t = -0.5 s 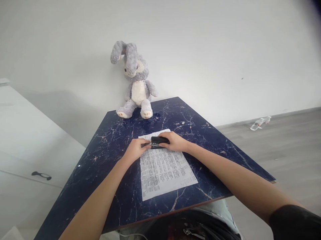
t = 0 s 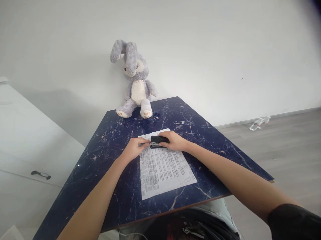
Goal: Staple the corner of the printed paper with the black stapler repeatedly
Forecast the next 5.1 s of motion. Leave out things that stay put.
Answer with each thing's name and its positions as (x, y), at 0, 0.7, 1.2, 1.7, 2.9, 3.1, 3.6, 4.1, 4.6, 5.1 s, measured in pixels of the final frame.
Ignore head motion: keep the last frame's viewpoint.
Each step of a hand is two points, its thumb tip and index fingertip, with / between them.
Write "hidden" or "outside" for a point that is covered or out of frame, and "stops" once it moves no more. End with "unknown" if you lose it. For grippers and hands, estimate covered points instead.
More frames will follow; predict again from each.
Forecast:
black stapler: (159, 141) (156, 145) (174, 125) (168, 143) (133, 154) (133, 154) (133, 154) (182, 121) (177, 129) (177, 132)
left hand: (148, 144)/(151, 143) (150, 145)/(151, 138) (149, 146)/(150, 137) (137, 137)/(142, 135) (96, 135)/(96, 130) (121, 134)/(126, 132) (148, 142)/(148, 138) (146, 143)/(149, 137) (144, 144)/(152, 140) (151, 145)/(154, 137)
right hand: (160, 144)/(160, 142) (157, 146)/(154, 140) (173, 125)/(173, 123) (166, 148)/(170, 145) (124, 141)/(124, 132) (146, 134)/(146, 125) (155, 137)/(156, 137) (180, 123)/(177, 118) (177, 130)/(171, 125) (174, 138)/(167, 132)

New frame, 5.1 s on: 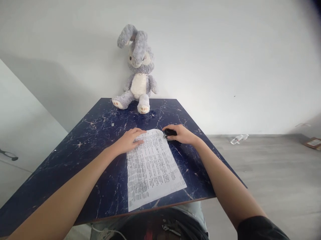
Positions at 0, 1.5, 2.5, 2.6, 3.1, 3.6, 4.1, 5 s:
black stapler: (170, 133) (175, 129) (152, 145) (150, 145) (146, 138) (152, 142) (151, 145) (154, 142)
printed paper: (152, 167) (152, 177) (151, 173) stops
small strip of staples: (112, 125) (112, 125) (112, 125) (112, 125) (112, 125) (112, 125) (112, 125) (120, 129)
small strip of staples: hidden hidden hidden hidden hidden hidden (148, 134) (171, 121)
left hand: (143, 141)/(148, 134) (150, 149)/(158, 146) (135, 130)/(138, 131) (136, 130)/(138, 131) (136, 127)/(141, 131) (130, 123)/(130, 121) (150, 139)/(151, 133) (121, 129)/(122, 128)
right hand: (168, 138)/(162, 131) (175, 129)/(176, 126) (155, 150)/(147, 140) (153, 151)/(146, 142) (154, 138)/(144, 136) (151, 144)/(153, 138) (152, 142)/(145, 139) (159, 129)/(157, 128)

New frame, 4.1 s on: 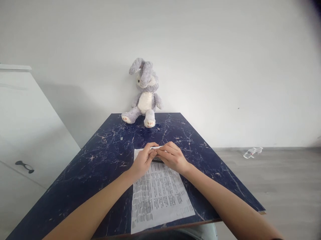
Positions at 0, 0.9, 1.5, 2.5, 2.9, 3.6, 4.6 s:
small strip of staples: (120, 139) (130, 142) (142, 143) (145, 147) (144, 148) hidden hidden
small strip of staples: (156, 148) (176, 135) stops
left hand: (158, 152)/(159, 147) (130, 143)/(131, 141) (146, 144)/(146, 142) (148, 147)/(149, 147) (148, 147)/(148, 149) (150, 156)/(150, 155) (145, 156)/(148, 153)
right hand: (159, 155)/(153, 153) (166, 143)/(164, 142) (158, 159)/(156, 154) (158, 160)/(157, 154) (158, 160)/(157, 154) (159, 159)/(157, 155) (161, 156)/(161, 153)

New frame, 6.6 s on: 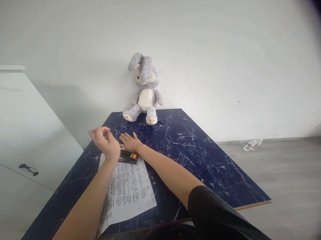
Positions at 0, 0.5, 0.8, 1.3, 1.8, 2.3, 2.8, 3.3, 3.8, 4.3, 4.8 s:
black stapler: (127, 157) (127, 157) (127, 157) (165, 150) (171, 147) (173, 148) (176, 149) (179, 139) (182, 143) (181, 145) (183, 146)
printed paper: (126, 187) (126, 187) (126, 187) (126, 187) (163, 168) (160, 162) (160, 166) (162, 167) (160, 165) (159, 168) (158, 167)
small strip of staples: (146, 135) (122, 137) stops
left hand: (108, 134)/(111, 131) (142, 143)/(148, 142) (150, 149)/(154, 144) (148, 150)/(155, 145) (147, 148)/(156, 143) (146, 145)/(150, 142) (148, 145)/(149, 140) (151, 146)/(152, 144) (149, 144)/(150, 142) (152, 146)/(153, 143) (152, 146)/(152, 144)
right hand: (121, 145)/(120, 137) (155, 138)/(154, 132) (162, 134)/(161, 136) (170, 152)/(169, 148) (171, 145)/(171, 144) unknown

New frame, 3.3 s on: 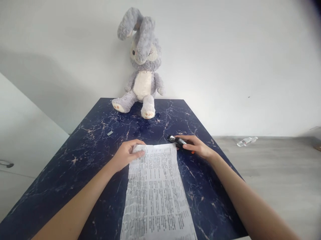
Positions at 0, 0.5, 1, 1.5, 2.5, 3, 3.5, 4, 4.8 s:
black stapler: (180, 142) (182, 148) (182, 151) (184, 154) (184, 146) (140, 165) (138, 163) (144, 167) (144, 167)
printed paper: (156, 191) (154, 189) (151, 195) (150, 194) (148, 189) (152, 187) stops
left hand: (145, 153)/(146, 148) (142, 150)/(143, 145) (146, 151)/(147, 147) (145, 151)/(146, 147) (140, 146)/(142, 142) (121, 135)/(123, 133) (103, 133)/(108, 133) (104, 138)/(107, 133) (105, 140)/(109, 135)
right hand: (184, 144)/(175, 140) (185, 150)/(174, 146) (185, 155)/(175, 151) (184, 157)/(176, 155) (183, 149)/(181, 150) (135, 172)/(140, 169) (140, 172)/(141, 164) (151, 157)/(147, 159) (151, 156)/(150, 157)

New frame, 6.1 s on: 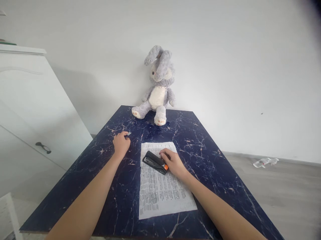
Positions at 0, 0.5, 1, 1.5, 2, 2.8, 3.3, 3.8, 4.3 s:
black stapler: (155, 163) (154, 161) (147, 163) (147, 163) (147, 163) (147, 163) (147, 163) (159, 158) (163, 156)
small strip of staples: (129, 133) (133, 134) (137, 135) (142, 136) stops
left hand: (126, 139)/(128, 134) (128, 138)/(133, 134) (127, 139)/(129, 134) (120, 139)/(123, 134) (120, 139)/(123, 134) (122, 139)/(126, 135) (126, 138)/(129, 135) (148, 147)/(154, 147) (145, 135)/(152, 143)
right hand: (162, 153)/(160, 156) (154, 168)/(153, 161) (162, 153)/(160, 152) (145, 141)/(143, 140) (133, 141)/(131, 135) (137, 142)/(135, 136) (144, 135)/(142, 133) (160, 167)/(162, 163) (169, 164)/(163, 160)

